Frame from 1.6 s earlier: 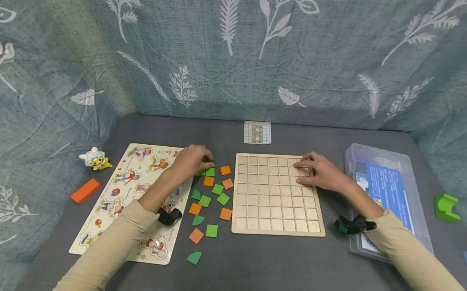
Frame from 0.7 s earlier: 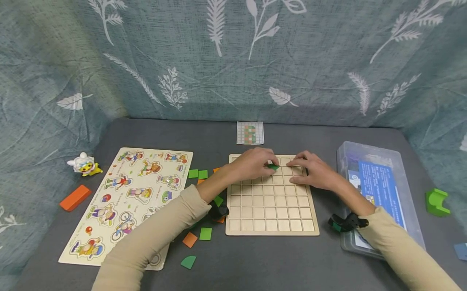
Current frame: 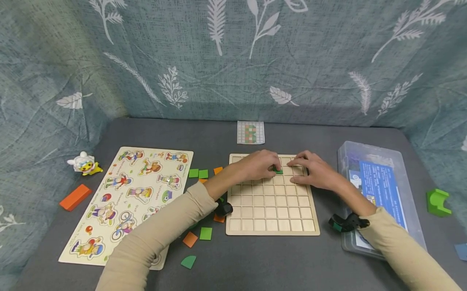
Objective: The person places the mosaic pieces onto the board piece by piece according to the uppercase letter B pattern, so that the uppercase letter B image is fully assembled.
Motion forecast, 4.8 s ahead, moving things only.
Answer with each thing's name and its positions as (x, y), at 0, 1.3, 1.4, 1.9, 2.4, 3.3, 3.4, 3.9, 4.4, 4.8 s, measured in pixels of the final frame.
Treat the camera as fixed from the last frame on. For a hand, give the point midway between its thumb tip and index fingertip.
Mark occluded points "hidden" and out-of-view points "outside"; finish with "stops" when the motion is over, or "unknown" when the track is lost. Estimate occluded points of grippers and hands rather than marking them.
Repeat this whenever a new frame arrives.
green square tile: (193, 173) (193, 173) (193, 173) (193, 173) (194, 173) (266, 170) stops
left hand: (268, 173) (183, 176) (181, 182) (185, 179) (187, 175) (259, 172) (259, 172) (243, 168) (202, 183) (196, 187)

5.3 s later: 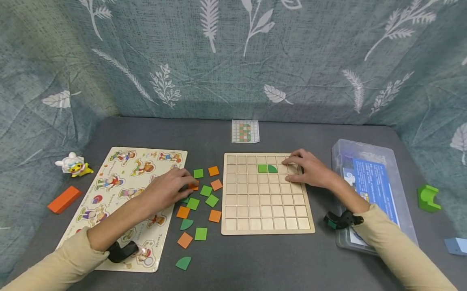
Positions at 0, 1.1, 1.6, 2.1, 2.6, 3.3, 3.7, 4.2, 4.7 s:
orange square tile: (193, 187) (252, 169) stops
green square tile: (198, 173) (198, 173) (198, 173) (198, 173) (198, 173) (199, 170) (250, 179) stops
left hand: (188, 188) (244, 172) (245, 172) (218, 169) (194, 174) (197, 172) (241, 180) (243, 180) (234, 181)

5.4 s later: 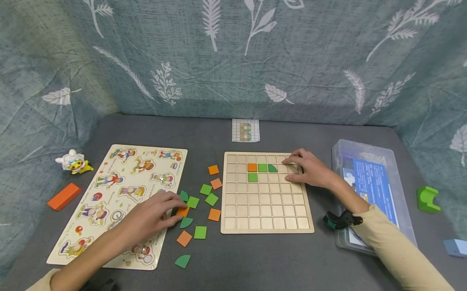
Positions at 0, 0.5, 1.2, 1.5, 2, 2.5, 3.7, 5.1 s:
orange square tile: (182, 211) (183, 212) (227, 192) (252, 188) stops
orange square tile: (213, 170) (213, 170) (213, 170) (213, 170) (213, 170) (213, 170) (239, 165) (274, 177)
left hand: (179, 211) (176, 214) (218, 195) (241, 190) (245, 189) (207, 165) (232, 166) (231, 185)

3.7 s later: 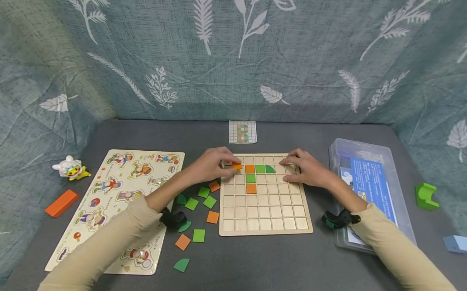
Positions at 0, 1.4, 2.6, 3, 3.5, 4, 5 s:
orange square tile: (236, 167) (272, 178) stops
dark green quarter-circle tile: (181, 199) hidden (182, 198) (215, 183) (268, 189) (274, 188) (276, 189)
left hand: (229, 168) (228, 187) (178, 198) (211, 184) (262, 191) (265, 189) (267, 191)

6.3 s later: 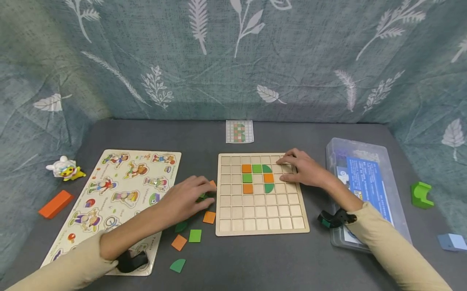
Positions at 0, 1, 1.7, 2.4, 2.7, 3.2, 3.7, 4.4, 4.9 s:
green square tile: hidden (187, 205) (195, 200) (257, 189) stops
left hand: (208, 196) (179, 208) (188, 201) (247, 190) (248, 190) (249, 191) (209, 190) (195, 192) (196, 190)

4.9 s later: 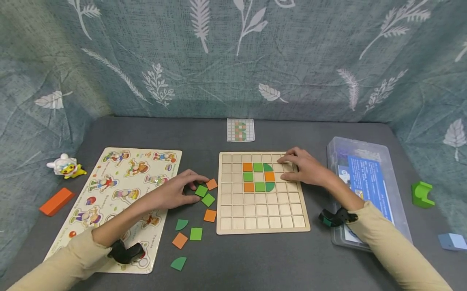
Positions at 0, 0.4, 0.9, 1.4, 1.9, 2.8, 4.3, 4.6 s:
green square tile: (201, 191) (201, 190) (206, 187) (247, 199) stops
left hand: (197, 188) (198, 187) (202, 188) (239, 201) (243, 198) (225, 201) (171, 237) (170, 239)

